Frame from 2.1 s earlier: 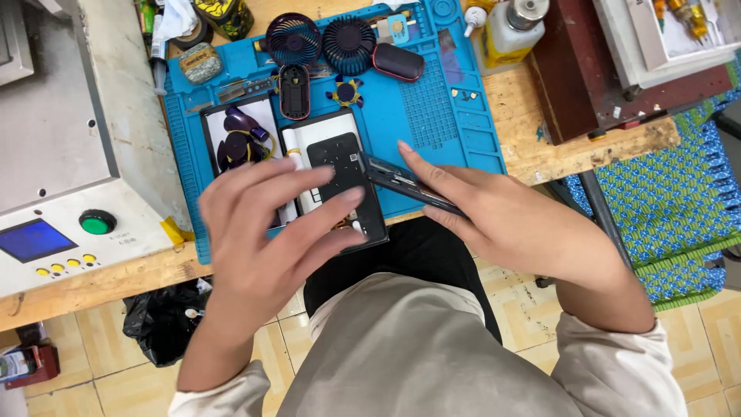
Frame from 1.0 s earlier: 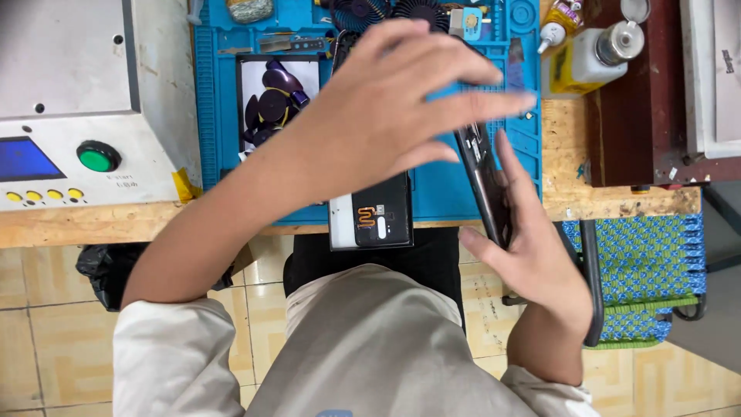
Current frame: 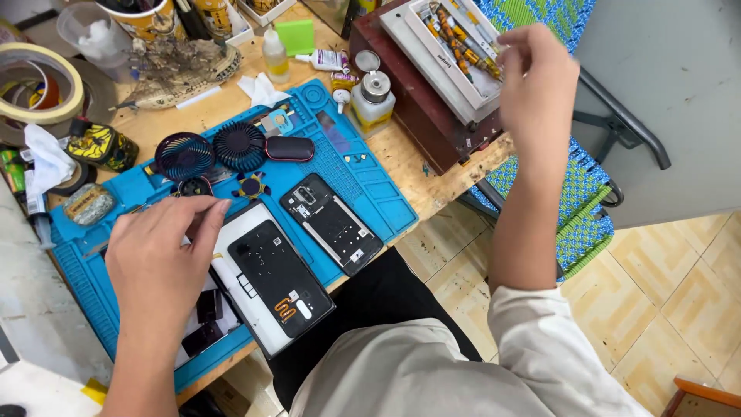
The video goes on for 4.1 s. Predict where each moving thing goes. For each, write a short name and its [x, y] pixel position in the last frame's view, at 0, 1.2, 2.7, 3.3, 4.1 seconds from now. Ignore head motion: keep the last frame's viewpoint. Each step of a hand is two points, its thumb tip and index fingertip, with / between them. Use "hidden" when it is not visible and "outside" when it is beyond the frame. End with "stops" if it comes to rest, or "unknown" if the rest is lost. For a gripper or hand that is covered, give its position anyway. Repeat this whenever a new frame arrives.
orange precision screwdriver with silver cap: hidden hidden [298, 151] [318, 157] [292, 175]
left hand: [223, 202]/[213, 210] [238, 206]/[225, 216] [266, 225]/[233, 214] [256, 223]/[247, 216] [257, 221]/[249, 219]
right hand: [517, 48]/[500, 43] [497, 48]/[483, 30] [283, 169]/[315, 91] [304, 172]/[345, 99] [296, 181]/[292, 142]

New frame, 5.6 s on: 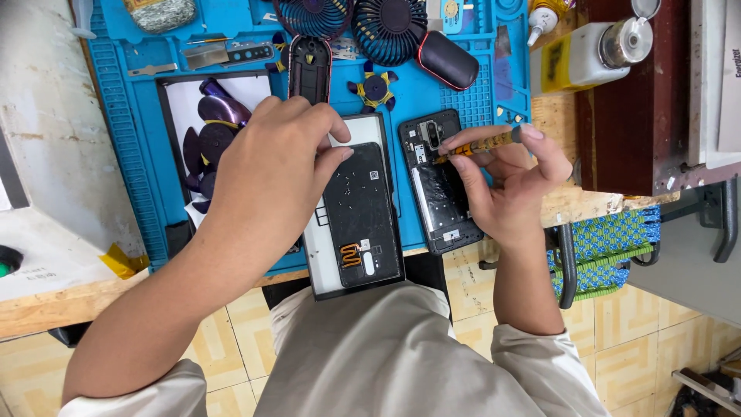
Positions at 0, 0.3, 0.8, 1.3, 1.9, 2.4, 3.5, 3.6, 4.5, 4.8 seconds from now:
orange precision screwdriver with silver cap: [482, 144] [469, 150] [473, 148] [470, 144] [467, 133] [555, 150] [525, 213] [530, 195] [531, 177] [534, 201]
left hand: [342, 156]/[337, 146] [362, 167]/[358, 164] [379, 193]/[374, 188] [393, 159]/[385, 156] [404, 152]/[408, 118] [437, 214]/[422, 183] [430, 195]/[419, 165] [430, 192]/[420, 168] [436, 208]/[423, 179] [430, 201]/[417, 172]
right hand: [461, 157]/[515, 139] [477, 159]/[512, 138] [472, 158]/[503, 137] [474, 150]/[500, 130] [454, 147]/[495, 125] [531, 167]/[659, 109] [472, 191]/[624, 248] [471, 177]/[632, 209] [495, 182]/[637, 161] [484, 190]/[644, 213]

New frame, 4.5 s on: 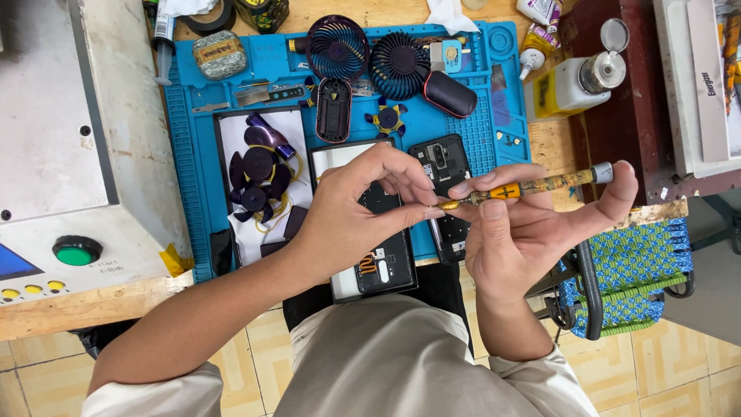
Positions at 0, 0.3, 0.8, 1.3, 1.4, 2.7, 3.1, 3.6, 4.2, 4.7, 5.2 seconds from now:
orange precision screwdriver with silver cap: [526, 188] [522, 201] [495, 160] [464, 167] [463, 166] [453, 164] [443, 158] [521, 163] [527, 196] [537, 208] [517, 154]
left hand: [442, 213]/[428, 187] [437, 207]/[424, 182] [402, 161]/[392, 127] [354, 174]/[355, 158] [356, 178]/[355, 164] [399, 179]/[401, 177] [422, 192]/[426, 175] [437, 213]/[422, 211] [444, 229]/[428, 223] [445, 232]/[425, 191] [373, 131]/[357, 171]
right hand: [494, 192]/[618, 171] [482, 197]/[606, 202] [469, 169]/[540, 147] [447, 179]/[492, 156] [445, 181]/[488, 158] [444, 179]/[472, 152] [435, 174]/[459, 148] [479, 176]/[588, 134] [485, 203]/[624, 176] [490, 195]/[637, 214] [492, 161]/[551, 143]

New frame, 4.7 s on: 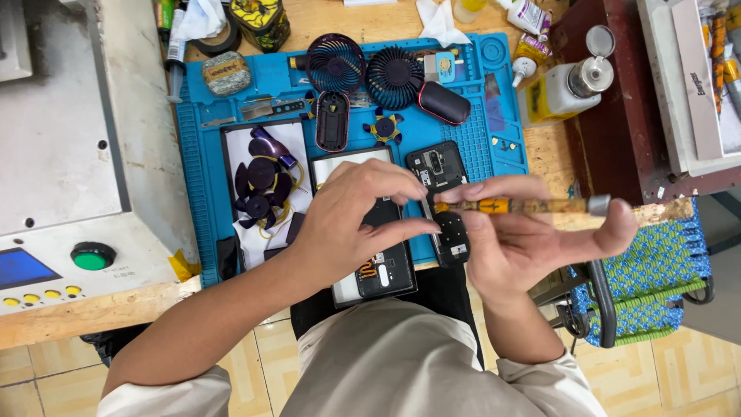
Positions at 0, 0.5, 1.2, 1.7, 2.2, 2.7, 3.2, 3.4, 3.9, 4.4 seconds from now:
orange precision screwdriver with silver cap: [520, 206] [505, 157] [493, 160] [489, 160] [493, 160] [481, 158] [522, 186] [511, 190] [496, 206] [488, 168]
left hand: [436, 233]/[415, 193] [363, 139]/[350, 176] [363, 196]/[360, 194] [369, 204]/[357, 209] [385, 208]/[384, 207] [416, 200]/[419, 199] [438, 224]/[416, 222] [434, 224]/[415, 219] [424, 206]/[411, 206] [427, 207]/[411, 187]
right hand: [478, 196]/[606, 206] [484, 165]/[535, 145] [483, 174]/[519, 152] [487, 169]/[510, 148] [480, 172]/[515, 147] [463, 170]/[496, 142] [483, 194]/[600, 153] [475, 198]/[581, 166] [457, 202]/[549, 210] [453, 178]/[534, 153]

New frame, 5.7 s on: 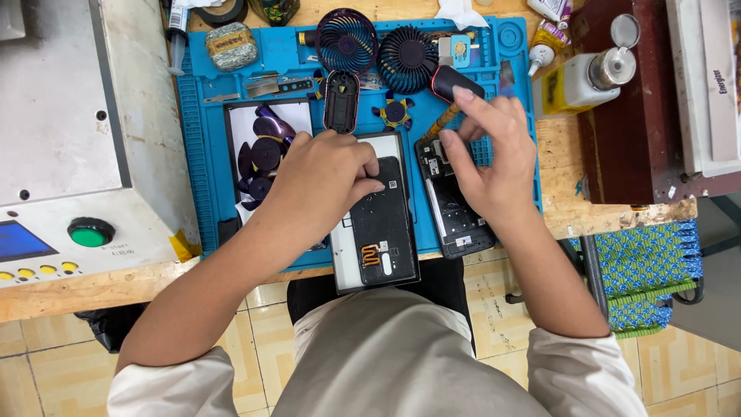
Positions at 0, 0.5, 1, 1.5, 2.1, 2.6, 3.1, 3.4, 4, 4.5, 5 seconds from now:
orange precision screwdriver with silver cap: [441, 122] [446, 125] [446, 117] [443, 113] [521, 149] [511, 155] [510, 167] [499, 152] [518, 103] [499, 108] [508, 111]
left hand: [369, 183]/[372, 175] [372, 179]/[370, 174] [401, 173]/[397, 169] [410, 164]/[421, 149] [437, 192]/[428, 171] [433, 191]/[423, 171] [430, 186]/[420, 168] [428, 184]/[419, 163] [382, 127]/[379, 144] [383, 148]/[379, 152] [377, 200]/[377, 192]
right hand: [442, 130]/[458, 92] [437, 137]/[453, 102] [439, 132]/[458, 95] [431, 132]/[456, 90] [496, 161]/[590, 120] [487, 165]/[583, 125] [475, 171]/[581, 152] [468, 165]/[562, 131] [495, 118]/[555, 82] [479, 127]/[525, 88] [497, 121]/[532, 90]

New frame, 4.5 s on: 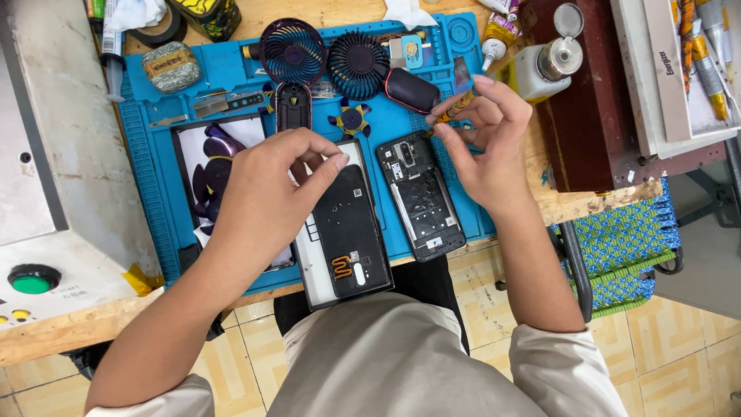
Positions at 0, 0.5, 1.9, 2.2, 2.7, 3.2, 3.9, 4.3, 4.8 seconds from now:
orange precision screwdriver with silver cap: [456, 109] [466, 111] [448, 109] [498, 131] [489, 174] [476, 200] [470, 174] [464, 106] [451, 107]
left hand: [343, 160]/[340, 163] [348, 210]/[346, 202] [382, 203]/[374, 197] [391, 204]/[381, 177] [393, 212]/[359, 169] [392, 204]/[357, 150] [388, 197]/[352, 141] [323, 137]/[313, 128] [327, 134]/[318, 132]
right hand: [439, 129]/[477, 88] [458, 121]/[487, 89] [440, 124]/[466, 75] [464, 144]/[579, 86] [453, 181]/[571, 147] [435, 191]/[558, 207] [429, 172]/[535, 166] [440, 122]/[494, 88] [429, 126]/[474, 85]

